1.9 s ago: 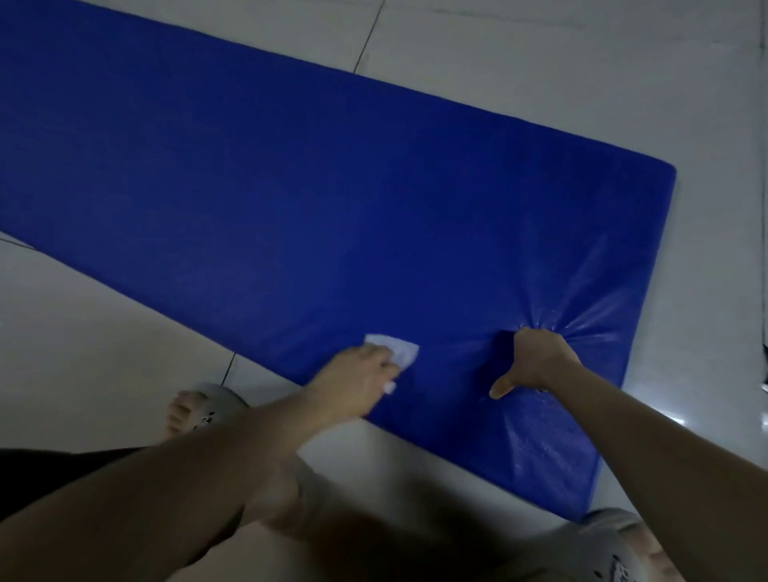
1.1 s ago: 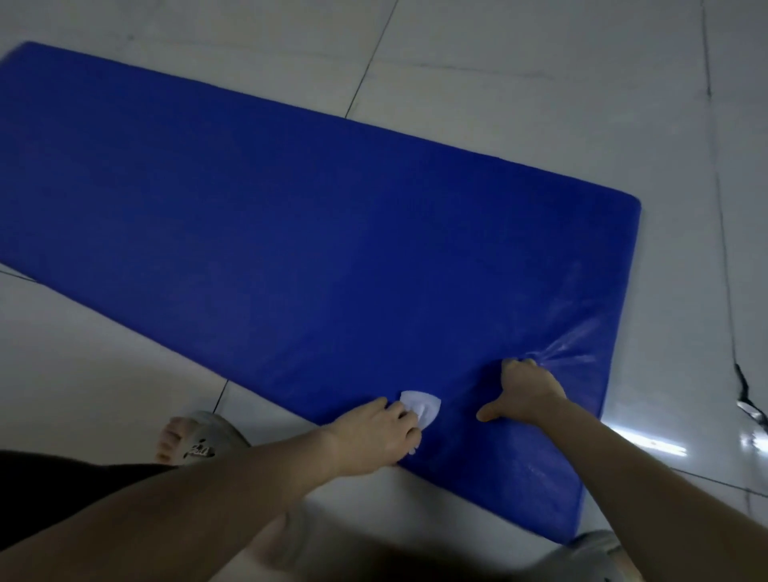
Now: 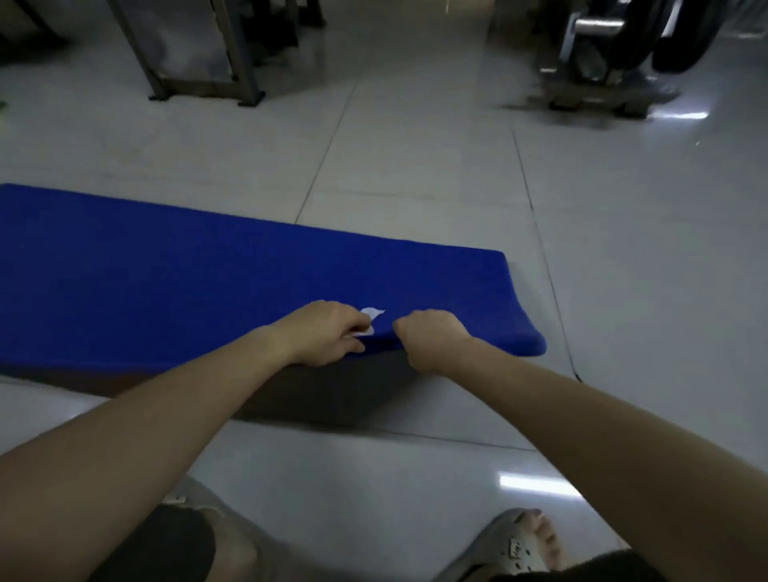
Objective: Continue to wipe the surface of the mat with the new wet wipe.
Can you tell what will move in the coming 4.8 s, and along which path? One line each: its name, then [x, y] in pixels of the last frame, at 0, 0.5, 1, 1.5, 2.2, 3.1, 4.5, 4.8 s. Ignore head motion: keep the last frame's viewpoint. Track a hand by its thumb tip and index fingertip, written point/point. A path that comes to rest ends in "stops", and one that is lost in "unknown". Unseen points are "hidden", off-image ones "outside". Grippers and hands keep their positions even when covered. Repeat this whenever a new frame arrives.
blue padded exercise mat: [234, 288] [366, 297] [377, 308] [365, 328] stops
crumpled white wet wipe: [367, 320] [475, 313] [487, 358] [467, 402] [413, 367] [510, 458] [404, 405] [467, 412]
left hand: [365, 343]/[361, 337] [482, 352]/[487, 319] [492, 392]/[498, 367] [466, 401]/[462, 415] [403, 382]/[410, 380] [375, 435]/[361, 401] stops
right hand: [411, 343]/[405, 334] [692, 293]/[654, 274] [552, 399]/[555, 368] [546, 456]/[547, 428] [409, 370]/[412, 385] [512, 460]/[511, 460] [403, 404]/[407, 409] [468, 408]/[473, 409]

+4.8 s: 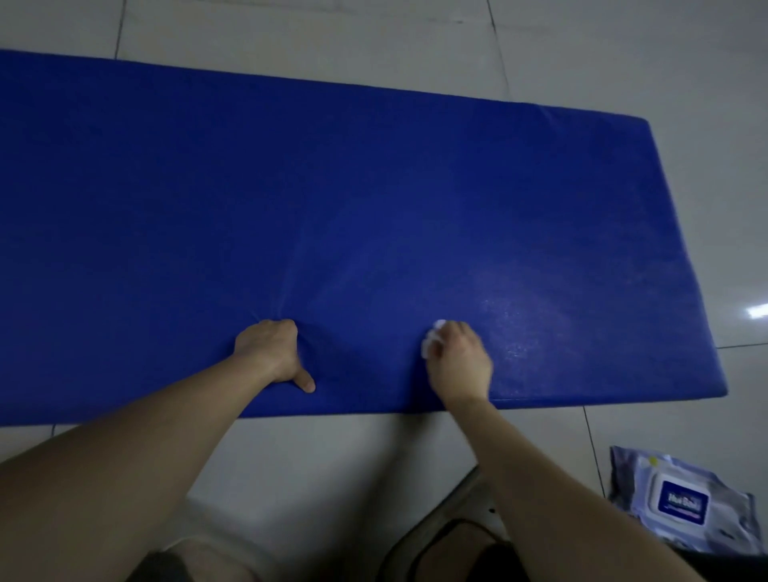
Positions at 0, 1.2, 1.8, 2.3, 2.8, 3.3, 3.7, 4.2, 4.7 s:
blue padded exercise mat: [282, 234] [282, 234] [278, 245] [289, 268] stops
crumpled white wet wipe: [433, 338] [473, 317] [472, 333] [396, 335] [491, 319] [357, 304] [488, 298] [408, 280] [424, 271]
left hand: [318, 392]/[291, 347] [307, 369]/[284, 358] [291, 362]/[281, 371] [303, 343]/[283, 307] [292, 358]/[288, 288] [293, 356]/[288, 289] [293, 356]/[288, 292] stops
right hand: [435, 335]/[441, 332] [473, 308]/[481, 316] [469, 325]/[480, 335] [399, 341]/[410, 327] [491, 316]/[498, 327] [367, 311]/[366, 322] [490, 311]/[490, 306] [411, 285]/[413, 281] [430, 285]/[440, 260]

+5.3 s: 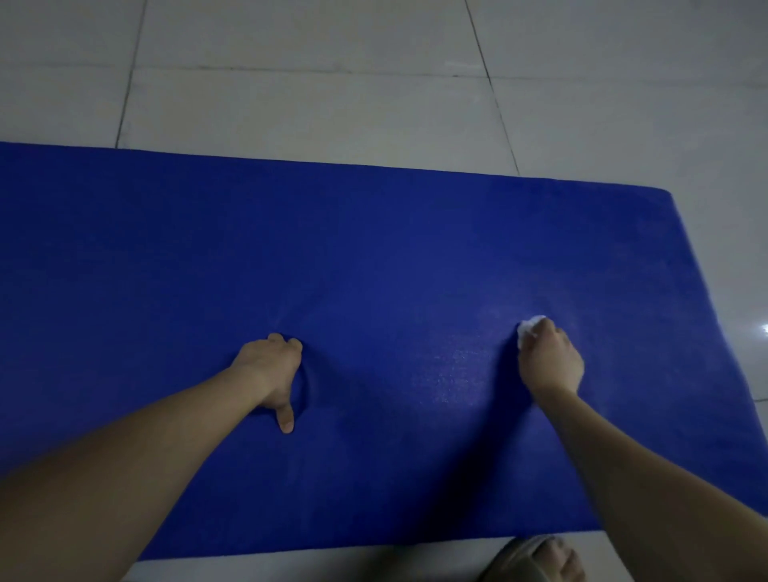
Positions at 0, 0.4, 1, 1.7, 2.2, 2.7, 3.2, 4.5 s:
crumpled white wet wipe: [529, 330] [366, 316] [502, 306] [504, 290] [360, 283] [508, 271] [368, 260] [503, 241]
left hand: [296, 436]/[291, 360] [295, 432]/[291, 359] [313, 370]/[287, 323] [311, 369]/[305, 262] [311, 368]/[305, 262] [311, 369]/[305, 261] [312, 367]/[306, 260] [323, 323]/[295, 224]
right hand: [531, 332]/[533, 337] [374, 325]/[378, 303] [506, 318]/[512, 308] [504, 305]/[507, 296] [366, 296]/[371, 277] [515, 275]/[517, 278] [372, 267]/[376, 261] [508, 249]/[512, 248]

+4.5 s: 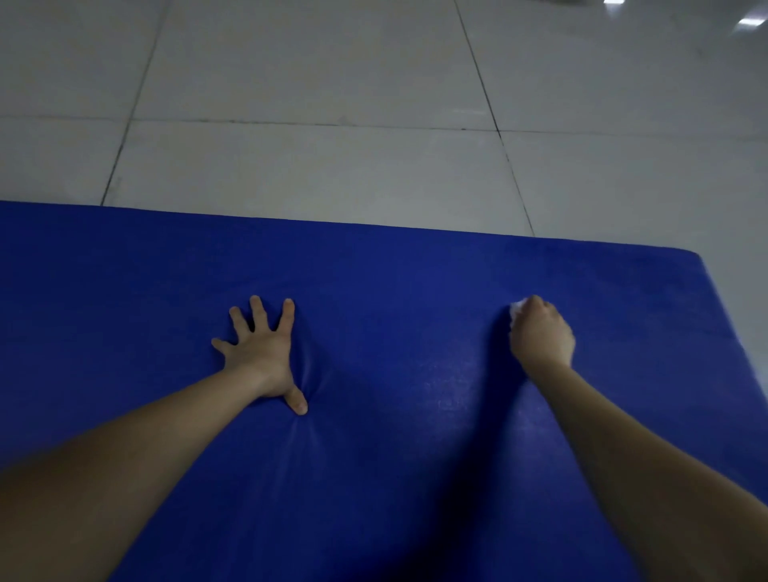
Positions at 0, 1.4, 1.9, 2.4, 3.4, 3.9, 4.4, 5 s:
crumpled white wet wipe: [518, 311] [361, 279] [514, 278] [395, 264] [435, 254] [447, 231] [461, 221] [351, 269]
right hand: [524, 320]/[528, 319] [367, 286]/[369, 284] [517, 279]/[524, 281] [407, 274]/[404, 271] [439, 257]/[448, 253] [448, 242]/[454, 234] [463, 243]/[466, 224] [359, 274]/[352, 265]

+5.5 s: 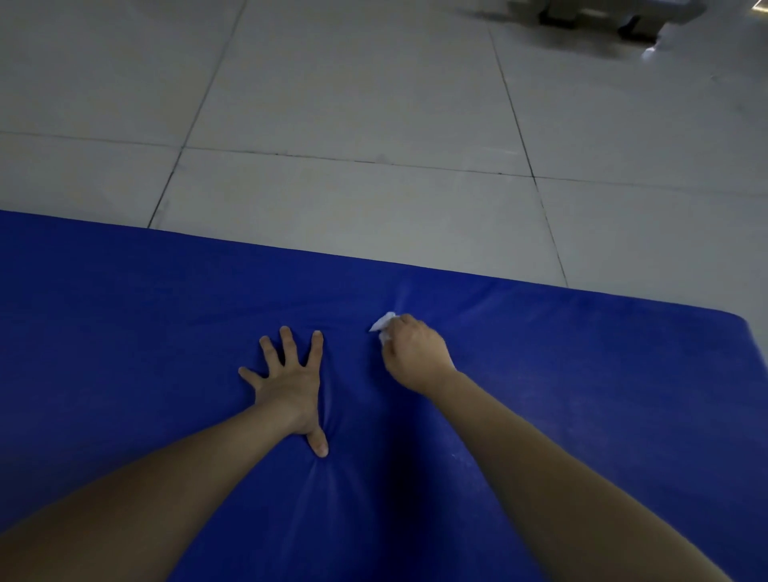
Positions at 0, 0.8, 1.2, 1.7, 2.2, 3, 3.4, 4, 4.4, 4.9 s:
crumpled white wet wipe: [384, 325] [414, 336] [419, 281] [374, 270] [354, 273] [297, 284] [420, 326] [316, 312] [423, 341] [296, 326]
left hand: [331, 453]/[313, 328] [411, 332]/[406, 324] [410, 275]/[410, 269] [371, 264]/[366, 262] [350, 260]/[337, 266] [284, 276]/[278, 278] [419, 315]/[407, 316] [307, 302]/[298, 303] [419, 329]/[411, 327] [286, 317]/[277, 314]
right hand: [388, 331]/[376, 328] [422, 374]/[443, 351] [421, 371]/[448, 338] [419, 369]/[447, 334] [415, 371]/[452, 344] [417, 371]/[451, 343] [417, 369]/[451, 349] stops

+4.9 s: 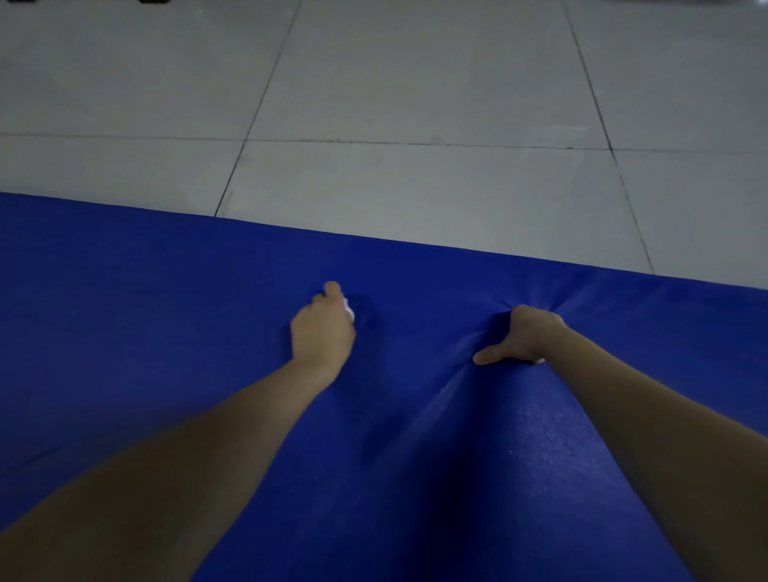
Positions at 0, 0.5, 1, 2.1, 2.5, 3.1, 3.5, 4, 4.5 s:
crumpled white wet wipe: [347, 311] [475, 345] [324, 327] [424, 364] [399, 368] [457, 406] [348, 379] [416, 403] [345, 395]
left hand: [338, 301]/[329, 298] [470, 338]/[457, 335] [312, 315]/[303, 319] [425, 356]/[409, 361] [394, 363]/[392, 357] [450, 402]/[442, 403] [336, 371]/[334, 376] [410, 397]/[410, 398] [337, 397]/[334, 402]
right hand: [467, 358]/[515, 344] [473, 372]/[510, 335] [476, 440]/[516, 369] [473, 450]/[507, 375] [475, 450]/[507, 370] [473, 448]/[507, 390] [474, 452]/[505, 383] stops

